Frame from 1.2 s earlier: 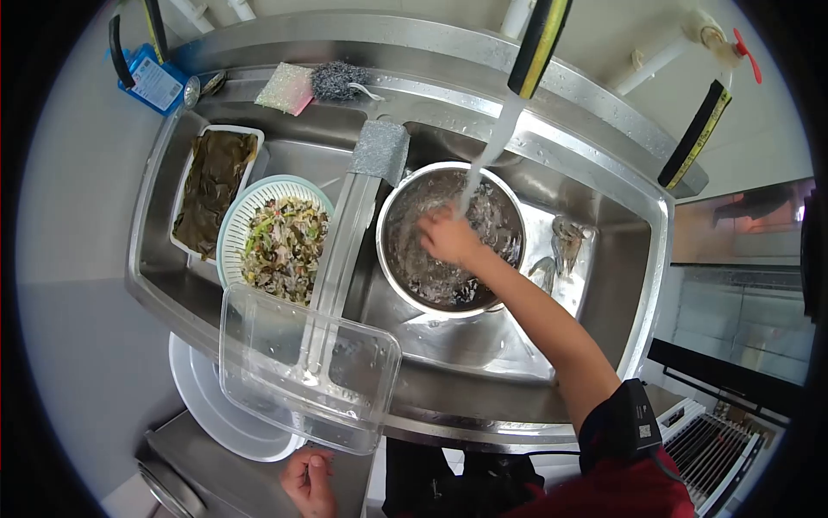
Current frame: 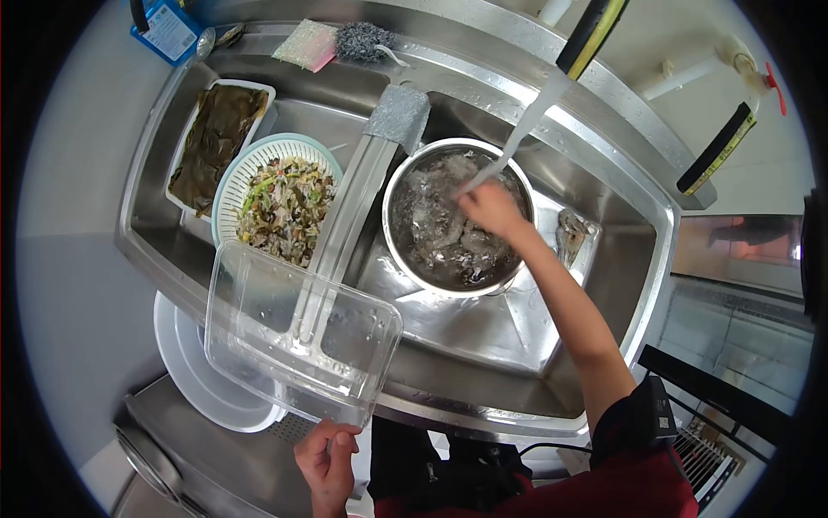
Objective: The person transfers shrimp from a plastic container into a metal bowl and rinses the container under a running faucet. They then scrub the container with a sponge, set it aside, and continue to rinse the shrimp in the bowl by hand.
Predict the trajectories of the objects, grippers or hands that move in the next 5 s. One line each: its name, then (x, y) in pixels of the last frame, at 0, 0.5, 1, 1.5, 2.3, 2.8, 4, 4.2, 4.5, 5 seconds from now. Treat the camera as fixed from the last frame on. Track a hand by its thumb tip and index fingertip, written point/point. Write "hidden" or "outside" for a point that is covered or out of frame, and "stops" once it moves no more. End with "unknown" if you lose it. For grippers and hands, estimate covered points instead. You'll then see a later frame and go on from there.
left hand: (346, 429)/(355, 431) (354, 431)/(364, 430) (331, 429)/(344, 428) (285, 463)/(302, 464) (141, 373)/(146, 357) (449, 451)/(446, 386) (324, 446)/(331, 452) unknown
right hand: (461, 201)/(464, 196) (459, 236)/(452, 223) (495, 227)/(496, 217) unknown

